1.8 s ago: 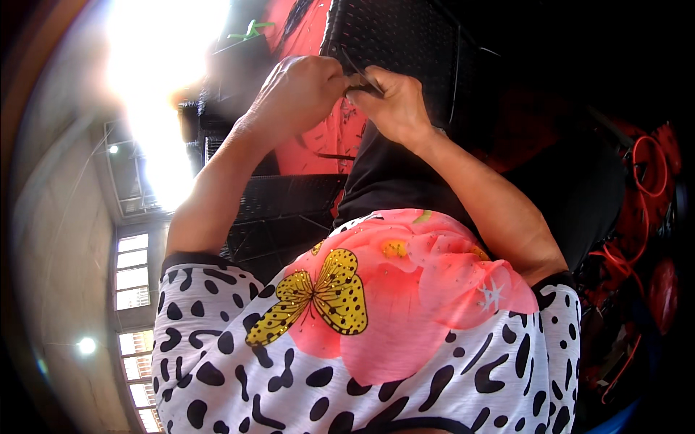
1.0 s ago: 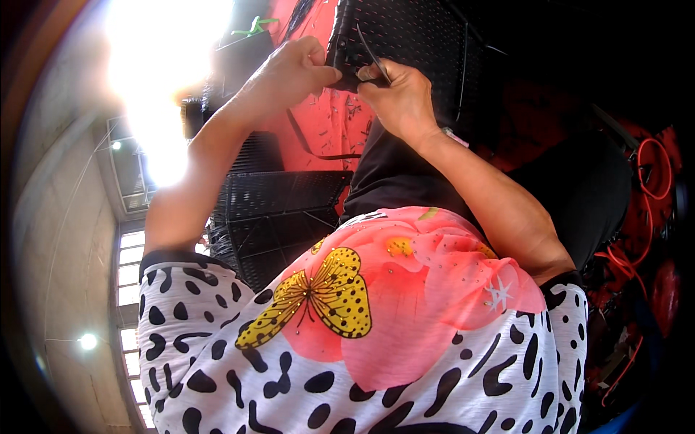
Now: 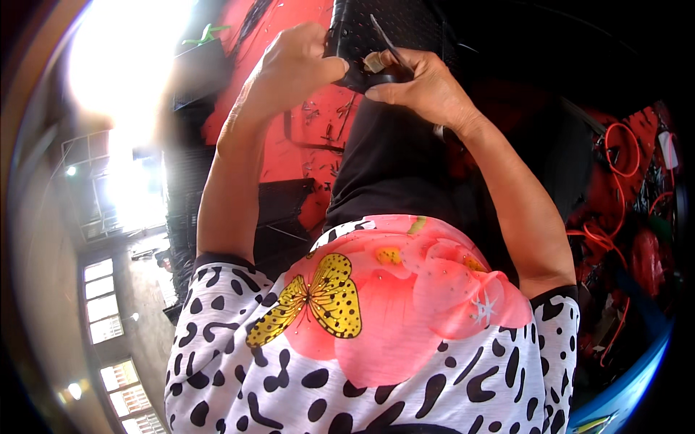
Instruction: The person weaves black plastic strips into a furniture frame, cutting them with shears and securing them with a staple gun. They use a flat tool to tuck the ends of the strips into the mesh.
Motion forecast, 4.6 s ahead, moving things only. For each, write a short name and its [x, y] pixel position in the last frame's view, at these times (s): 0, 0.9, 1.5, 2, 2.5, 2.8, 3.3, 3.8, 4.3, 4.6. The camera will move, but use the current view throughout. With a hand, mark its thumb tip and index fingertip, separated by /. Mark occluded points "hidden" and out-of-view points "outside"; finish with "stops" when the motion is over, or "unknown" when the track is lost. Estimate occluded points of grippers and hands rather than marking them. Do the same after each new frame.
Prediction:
black woven furniture frame: [434, 38] [426, 55] [415, 57] [464, 17] [603, 71] [606, 76] [560, 55] [494, 8] [465, 19] [467, 17]
flat metal tucking tool: [389, 43] [349, 56] [389, 64] [479, 21] hidden hidden [617, 411] hidden hidden hidden
gray pneumatic staple gun: [584, 125] [584, 125] [584, 125] [584, 125] [584, 125] [584, 125] [584, 125] [584, 125] [563, 111] [565, 110]
black plastic strips: [375, 79] [350, 82] [376, 84] hidden hidden hidden hidden [478, 105] stops
left hand: [332, 63]/[331, 49] [325, 71]/[328, 68] [338, 77]/[333, 76] [360, 47]/[355, 36] [445, 46]/[437, 41] [442, 55]/[441, 46] [442, 52]/[435, 47] [417, 29]/[411, 12] [392, 36]/[382, 21] [403, 34]/[389, 20]
right hand: [369, 88]/[370, 64] [350, 91]/[352, 84] [362, 103]/[362, 89] [472, 64]/[478, 48] unknown

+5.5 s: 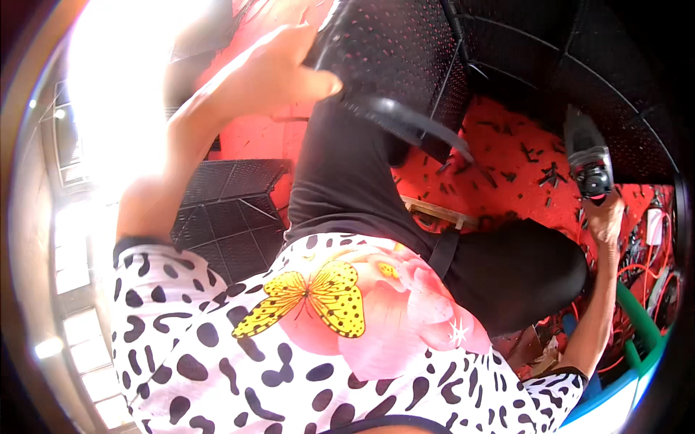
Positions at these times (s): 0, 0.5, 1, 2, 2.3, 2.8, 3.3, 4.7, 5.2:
black woven furniture frame: [478, 60] [472, 48] [481, 56] [480, 63] [482, 66] [484, 66] [476, 52] [519, 87] [507, 78]
gray pneumatic staple gun: [587, 157] [455, 176] [450, 170] [442, 175] [444, 181] [433, 186] [487, 180] [605, 428] [590, 431]
orange air hose: [641, 271] [610, 300] [608, 330] [599, 339] [601, 335] [599, 336] [602, 338] [538, 330] [514, 341]
left hand: [331, 81]/[316, 66] [289, 110]/[288, 97] [301, 113]/[303, 90] [310, 154]/[321, 115] [318, 133]/[314, 112] [319, 125]/[303, 113] [322, 114]/[289, 117] [365, 108]/[380, 86] [360, 94]/[347, 67]
right hand: [585, 192]/[597, 177] [421, 261]/[430, 229] [426, 257]/[438, 211] [448, 248]/[440, 217] [434, 253]/[432, 214] [423, 262]/[425, 212] [458, 246]/[465, 225] [585, 427]/outside [575, 317]/[602, 308]

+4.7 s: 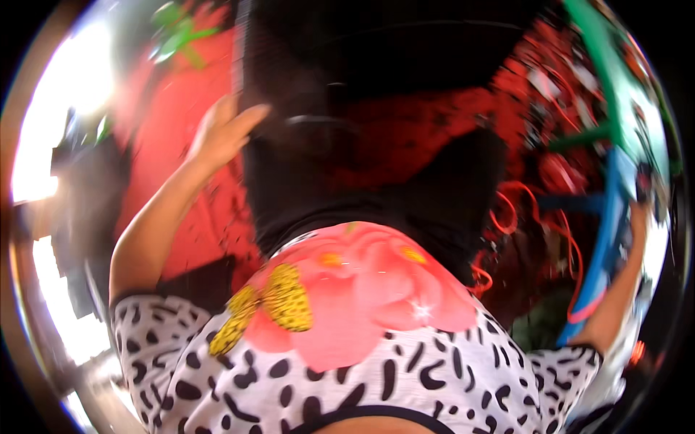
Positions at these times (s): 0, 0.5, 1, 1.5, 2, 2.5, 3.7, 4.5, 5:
black woven furniture frame: [353, 54] [340, 55] [395, 25] [401, 10] [380, 20] stops
gray pneumatic staple gun: [645, 174] [639, 189] [632, 204] stops
yellow-handled shears: hidden hidden [619, 281] [619, 281] [619, 281] [644, 290] [463, 136] [274, 98] [292, 119]
black plastic strips: [315, 119] [315, 119] [343, 108] [336, 97] [327, 122] [314, 123] [313, 115] stops
left hand: [257, 123]/[257, 104] [248, 108]/[229, 103] [300, 111]/[297, 101] [286, 110]/[283, 91] [267, 126]/[276, 113] [260, 133]/[273, 115] [270, 44]/[312, 37] [251, 47]/[353, 35] [273, 112]/[374, 56]
right hand: [633, 194]/[645, 186] [517, 123]/[524, 96] [588, 223]/[596, 216] [621, 286]/[628, 291] [621, 308]/[627, 303] [644, 311]/[651, 305] [472, 125]/[474, 102] [388, 72]/[388, 62] [386, 69]/[369, 65]

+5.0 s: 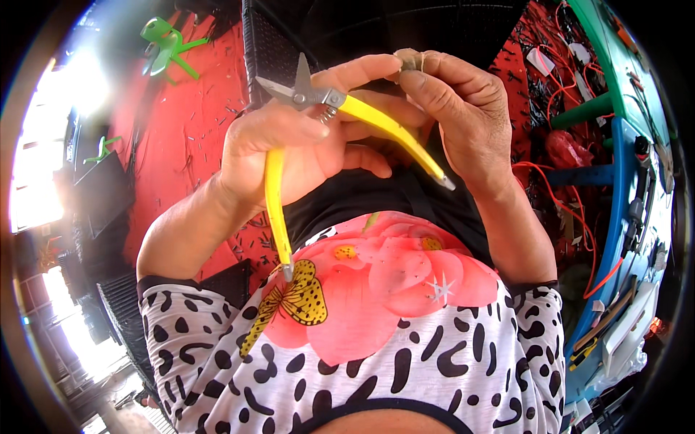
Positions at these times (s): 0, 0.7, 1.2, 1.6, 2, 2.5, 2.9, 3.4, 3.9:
yellow-handled shears: [320, 119] [326, 144] [333, 86] [412, 99] [353, 166] [330, 154] stops
black plastic strips: [333, 116] [333, 116] [333, 116] [333, 116] [334, 110] [356, 84] [361, 73] [334, 75] [337, 76]
left hand: [318, 113]/[394, 61] [336, 158]/[399, 73] [360, 80]/[380, 43] [425, 47]/[396, 58] [303, 114]/[311, 105] [313, 108]/[305, 97] [314, 105]/[305, 95] [309, 96]/[296, 87] [310, 96]/[300, 90]
right hand: [408, 72]/[390, 69] [427, 75]/[419, 77] [412, 129]/[429, 41] [399, 107]/[395, 71] [353, 183]/[352, 163] [327, 175]/[340, 147] stops

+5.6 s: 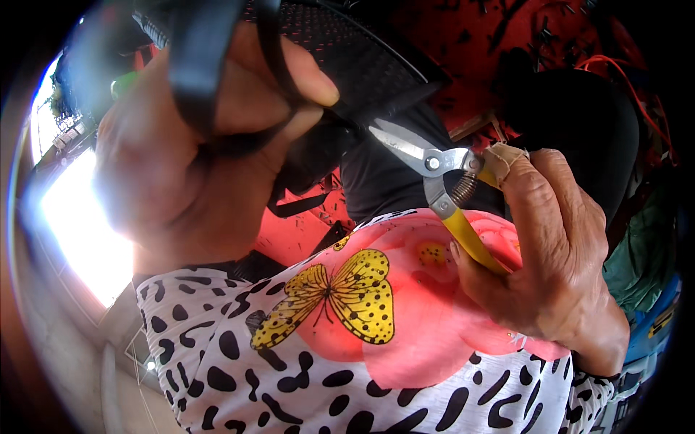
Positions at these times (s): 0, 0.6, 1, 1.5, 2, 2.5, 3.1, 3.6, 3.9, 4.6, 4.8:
yellow-handled shears: [456, 182] [454, 168] [454, 156] [466, 148] [462, 140] [460, 133] [451, 121] [455, 127] [457, 126] [455, 118] [451, 118]
black plastic strips: [212, 71] [225, 70] [253, 65] [359, 39] [377, 32] [386, 23] [374, 15] [393, 17] [395, 15] [408, 13] [414, 15]
left hand: [284, 115]/[239, 79] [324, 124]/[303, 95] [321, 109]/[322, 69] [336, 62]/[329, 40] [349, 45]/[351, 28] [365, 46]/[371, 39] [362, 41]/[368, 38] [370, 40]/[379, 45] [376, 37]/[383, 41] [392, 37]/[385, 40] [395, 31]/[393, 37]
right hand: [493, 229]/[501, 151] [501, 218]/[491, 132] [522, 219]/[503, 130] [531, 196]/[508, 115] [517, 190]/[494, 108] [508, 191]/[492, 110] [492, 168]/[476, 106] [492, 171]/[485, 103] [490, 170]/[488, 105] [488, 165]/[483, 98] [485, 166]/[476, 95]

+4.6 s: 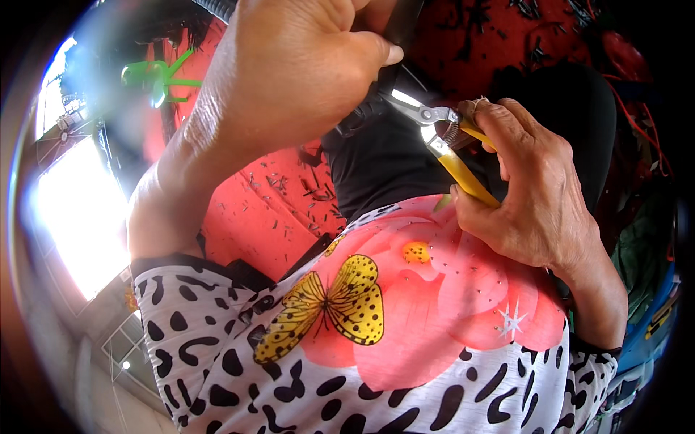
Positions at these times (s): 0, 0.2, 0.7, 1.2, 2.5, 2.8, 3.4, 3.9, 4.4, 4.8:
black woven furniture frame: [404, 78] [404, 78] [404, 78] [404, 78] [404, 78] [331, 32] [319, 50] [313, 42] [308, 44] [277, 53]
yellow-handled shears: [445, 130] [442, 130] [433, 120] [548, 118] hidden hidden hidden hidden hidden hidden
black plastic strips: [404, 22] [410, 24] [399, 18] [387, 9] hidden hidden hidden hidden hidden hidden
left hand: [386, 46]/[379, 47] [389, 39]/[387, 45] [399, 15]/[379, 15] outside [298, 67]/[289, 8] [342, 129]/[326, 37] [360, 135]/[341, 83] [346, 131]/[337, 85] [345, 132]/[338, 94] [269, 148]/[289, 109]
right hand: [477, 177]/[475, 110] [475, 178]/[468, 107] [455, 148]/[456, 105] [538, 134]/[537, 86] unknown

